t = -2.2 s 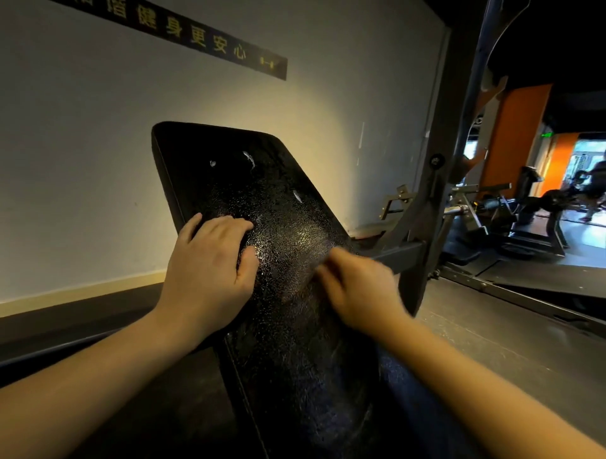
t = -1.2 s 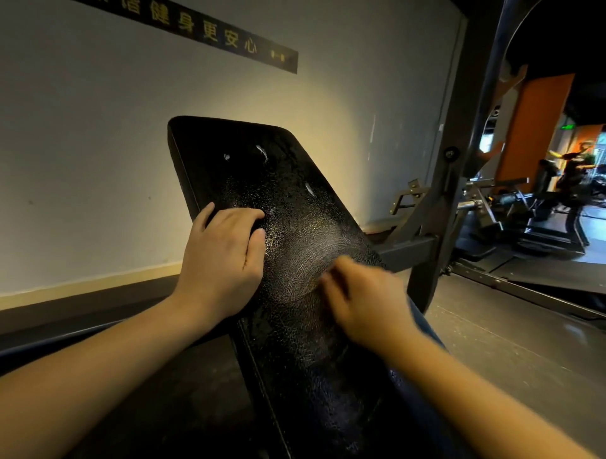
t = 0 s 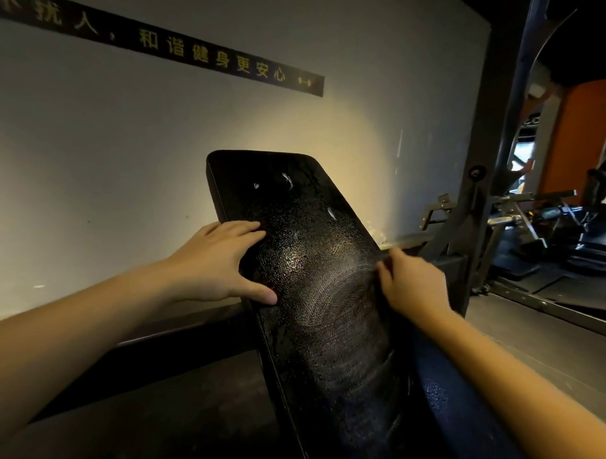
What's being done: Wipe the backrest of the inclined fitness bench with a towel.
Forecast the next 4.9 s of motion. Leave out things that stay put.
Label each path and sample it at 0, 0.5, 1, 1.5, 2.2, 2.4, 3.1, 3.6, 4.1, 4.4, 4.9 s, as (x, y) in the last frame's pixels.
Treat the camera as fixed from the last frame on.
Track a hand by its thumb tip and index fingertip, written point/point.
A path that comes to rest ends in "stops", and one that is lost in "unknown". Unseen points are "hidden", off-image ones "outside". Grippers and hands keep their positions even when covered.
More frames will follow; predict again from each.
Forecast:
small dark red towel: (385, 262) (350, 323) (310, 370) (332, 389) (385, 297) (303, 380) (388, 355) (351, 350) (312, 352) (367, 252) (386, 265)
left hand: (277, 296)/(268, 226) (266, 304)/(268, 228) (265, 303)/(266, 230) (262, 307)/(265, 232) (278, 360)/(271, 267) (283, 358)/(273, 267) (265, 314)/(268, 275) (263, 342)/(267, 276) (268, 347)/(268, 276) stops
right hand: (378, 257)/(390, 264) (339, 324)/(351, 323) (294, 371)/(309, 368) (313, 391)/(331, 388) (373, 288)/(387, 296) (289, 374)/(306, 373) (373, 352)/(389, 356) (334, 352)/(348, 350) (297, 351)/(312, 347) (359, 248)/(371, 254) (377, 259)/(390, 266)

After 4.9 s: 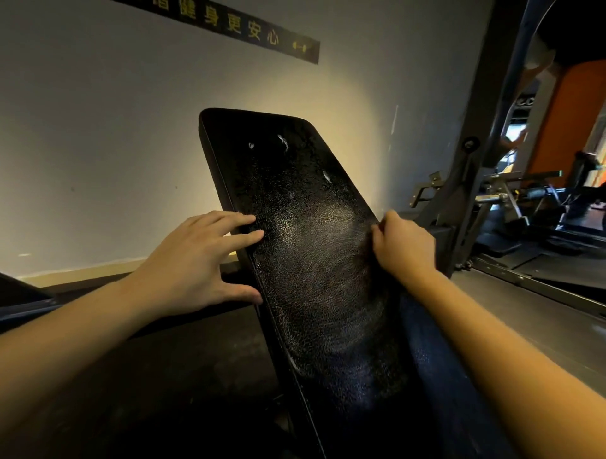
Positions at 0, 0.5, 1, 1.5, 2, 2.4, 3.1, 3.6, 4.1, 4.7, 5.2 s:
small dark red towel: (380, 226) (395, 244) (414, 256) (407, 245) (394, 233) (308, 268) (382, 225) (327, 246) (279, 317) (335, 319) (419, 321)
right hand: (372, 220)/(384, 227) (388, 241)/(401, 246) (403, 253)/(417, 259) (401, 245)/(414, 252) (388, 230)/(399, 237) (300, 265)/(314, 268) (382, 219)/(392, 226) (319, 243)/(327, 243) (264, 325)/(275, 313) (320, 334)/(343, 314) (426, 343)/(429, 332)

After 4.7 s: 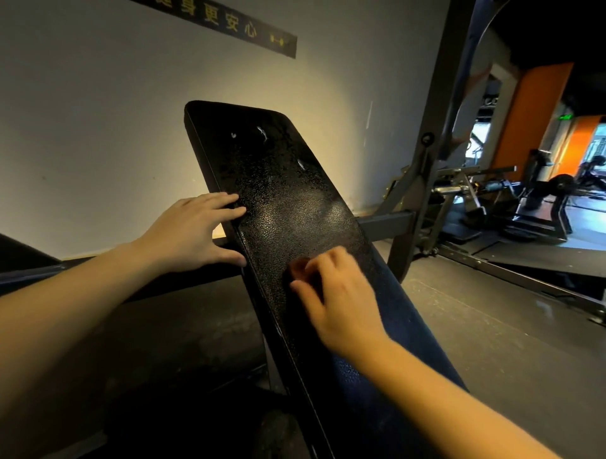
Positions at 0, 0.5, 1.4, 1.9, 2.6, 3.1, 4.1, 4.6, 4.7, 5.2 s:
small dark red towel: (305, 272) (373, 279) (328, 253) (320, 233) (279, 174) (293, 162) (296, 153) (285, 153) (231, 159) (228, 157)
left hand: (251, 261)/(246, 207) (251, 261)/(246, 207) (253, 260)/(247, 207) (252, 259)/(251, 202) (271, 173)/(265, 174) (268, 160)/(255, 171) (233, 168)/(234, 161) (223, 166)/(227, 155) (223, 167)/(227, 153) (222, 168)/(225, 148)
right hand: (293, 282)/(311, 269) (378, 295)/(381, 287) (341, 270)/(337, 257) (311, 208)/(311, 214) (274, 163)/(280, 144) (294, 153)/(291, 152) (293, 153)/(291, 152) (282, 152)/(283, 147) (233, 160)/(231, 151) (234, 157)/(228, 149)

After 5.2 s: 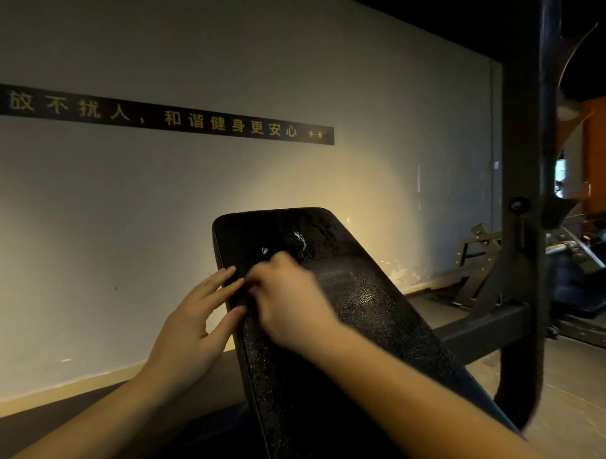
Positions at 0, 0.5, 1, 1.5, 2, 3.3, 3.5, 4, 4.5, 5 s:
small dark red towel: (253, 286) (277, 275) (252, 275) (297, 265) (337, 257) (339, 247) (343, 251) (320, 248) (347, 273) (359, 235)
left hand: (242, 308)/(248, 275) (236, 310)/(245, 276) (235, 310)/(243, 277) (235, 311)/(245, 279) (234, 312)/(244, 280) (231, 312)/(241, 279) (231, 311)/(241, 280) (231, 312)/(242, 280) (231, 311)/(242, 279) (237, 324)/(244, 279)
right hand: (259, 287)/(252, 274) (267, 274)/(269, 271) (256, 275)/(257, 271) (316, 252)/(317, 252) (337, 255)/(340, 244) (323, 249)/(348, 243) (344, 259)/(348, 247) (311, 251)/(320, 244) (342, 273)/(346, 269) (354, 238)/(361, 236)

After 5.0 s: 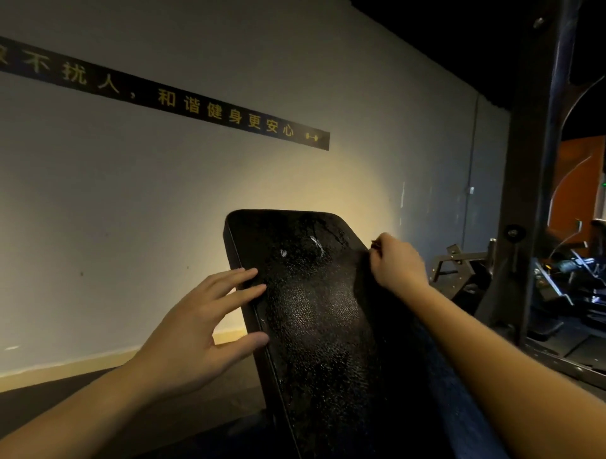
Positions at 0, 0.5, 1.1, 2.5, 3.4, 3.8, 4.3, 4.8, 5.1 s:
small dark red towel: (376, 246) (358, 234) (306, 223) (354, 224) (262, 241) (269, 224) (308, 217) (338, 221) (277, 262)
left hand: (267, 333)/(269, 283) (249, 312)/(246, 230) (248, 294)/(249, 230) stops
right hand: (372, 248)/(377, 247) (354, 235)/(363, 237) (301, 226)/(306, 224) (351, 226)/(357, 231) (260, 239)/(266, 233) (273, 226)/(279, 225) (308, 217)/(315, 219) (337, 221)/(344, 225) (270, 262)/(273, 256)

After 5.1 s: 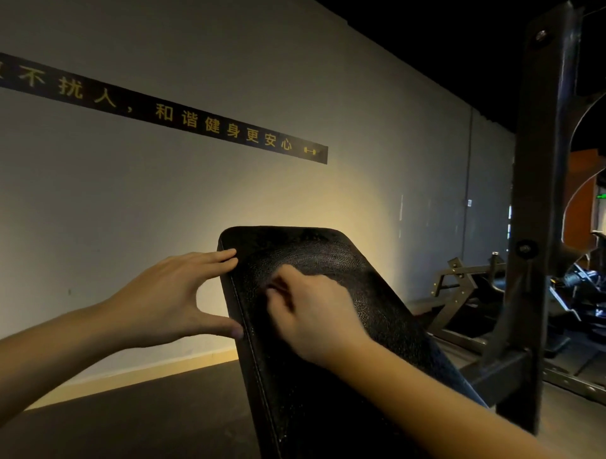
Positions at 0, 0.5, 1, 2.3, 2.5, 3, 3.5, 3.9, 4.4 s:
small dark red towel: (276, 288) (270, 283) (253, 246) (268, 235) (356, 232) (355, 241) (344, 246) (286, 279) (312, 241)
right hand: (268, 288)/(272, 281) (261, 280)/(265, 275) (248, 248)/(254, 240) (266, 238)/(272, 235) (356, 234)/(360, 235) (354, 243)/(359, 244) (342, 247)/(349, 247) (275, 283)/(281, 273) (318, 248)/(315, 240)

